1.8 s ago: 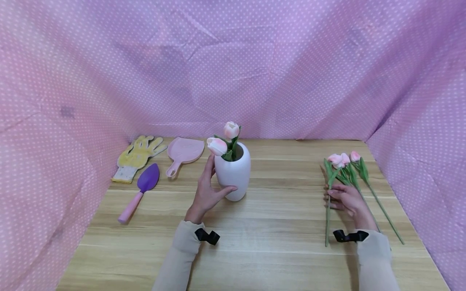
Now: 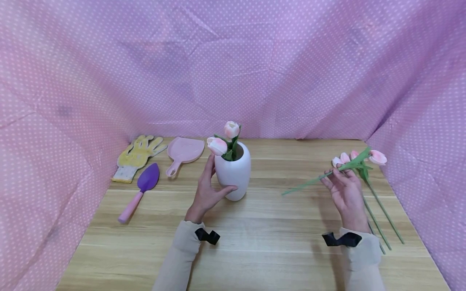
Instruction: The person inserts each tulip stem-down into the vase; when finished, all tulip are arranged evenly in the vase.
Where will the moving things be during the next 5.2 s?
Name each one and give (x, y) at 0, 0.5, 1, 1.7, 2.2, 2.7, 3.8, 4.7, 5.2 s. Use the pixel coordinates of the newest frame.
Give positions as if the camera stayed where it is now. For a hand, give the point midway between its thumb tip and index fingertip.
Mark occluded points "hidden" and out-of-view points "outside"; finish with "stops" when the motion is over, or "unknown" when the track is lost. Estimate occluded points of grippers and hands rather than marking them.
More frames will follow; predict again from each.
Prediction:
pink tulip with green stem: (335, 171) (340, 165) (342, 156) (329, 137) (317, 128) (302, 125) (265, 129) (267, 130) (258, 132)
right hand: (337, 169) (343, 161) (345, 153) (326, 134) (306, 126) (290, 125) (254, 133) (281, 117) (265, 123)

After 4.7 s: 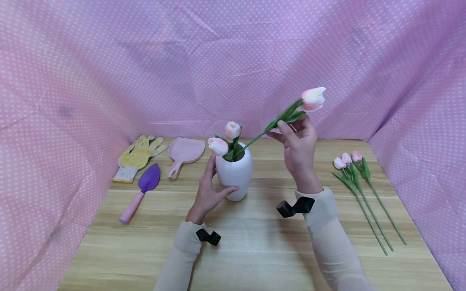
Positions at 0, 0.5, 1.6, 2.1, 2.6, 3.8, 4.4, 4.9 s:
pink tulip with green stem: (268, 129) (259, 132) (241, 150) stops
right hand: (282, 116) (266, 122) (281, 145) (312, 153) (344, 162) (362, 192) (359, 200) (361, 200)

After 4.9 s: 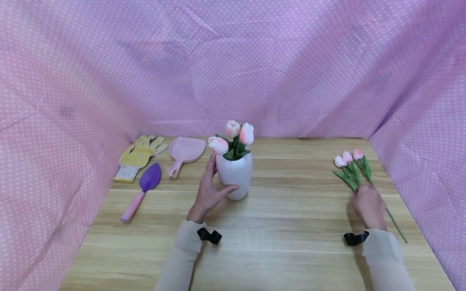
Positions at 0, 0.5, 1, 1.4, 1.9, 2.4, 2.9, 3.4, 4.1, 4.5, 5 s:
pink tulip with green stem: (358, 194) (355, 194) (347, 197) (341, 196) (335, 187) (339, 171) (336, 149) (334, 128) (319, 115) (308, 113) (300, 112)
right hand: (362, 199) (358, 198) (346, 197) (339, 194) (338, 184) (342, 167) (338, 149) (332, 125) (318, 110) (308, 108) (298, 108)

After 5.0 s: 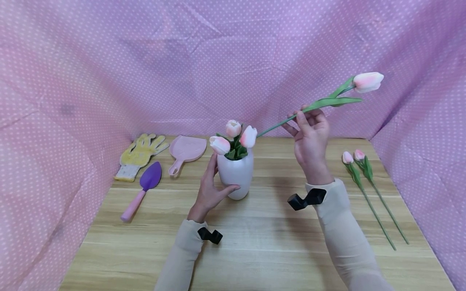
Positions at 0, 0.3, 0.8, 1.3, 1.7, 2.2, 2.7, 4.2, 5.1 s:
pink tulip with green stem: (303, 112) (297, 112) (302, 108) (291, 114) (276, 120) (265, 128) (266, 127) (253, 126) (250, 127)
right hand: (300, 107) (293, 108) (296, 105) (286, 111) (270, 120) (259, 128) (282, 112) (255, 122) (261, 107)

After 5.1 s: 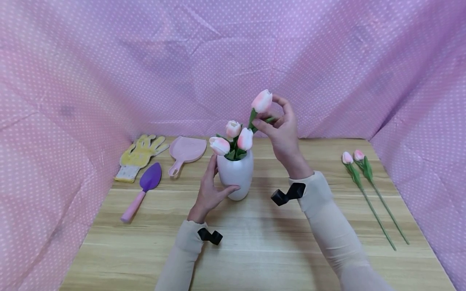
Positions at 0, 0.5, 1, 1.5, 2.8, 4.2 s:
right hand: (261, 108) (253, 117) (254, 124) (260, 129) (367, 151) (366, 190)

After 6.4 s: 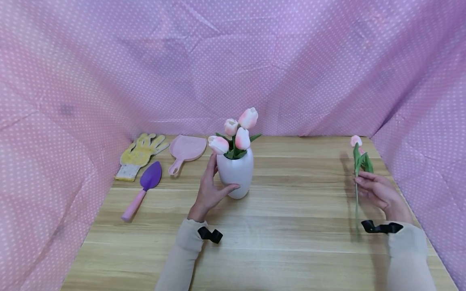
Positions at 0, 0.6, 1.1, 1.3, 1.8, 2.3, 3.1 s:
pink tulip with green stem: (357, 184) (359, 172) (359, 164) (357, 160) (346, 145) (331, 136) (317, 126)
right hand: (358, 178) (362, 168) (361, 159) (361, 156) (349, 142) (332, 134) (313, 123)

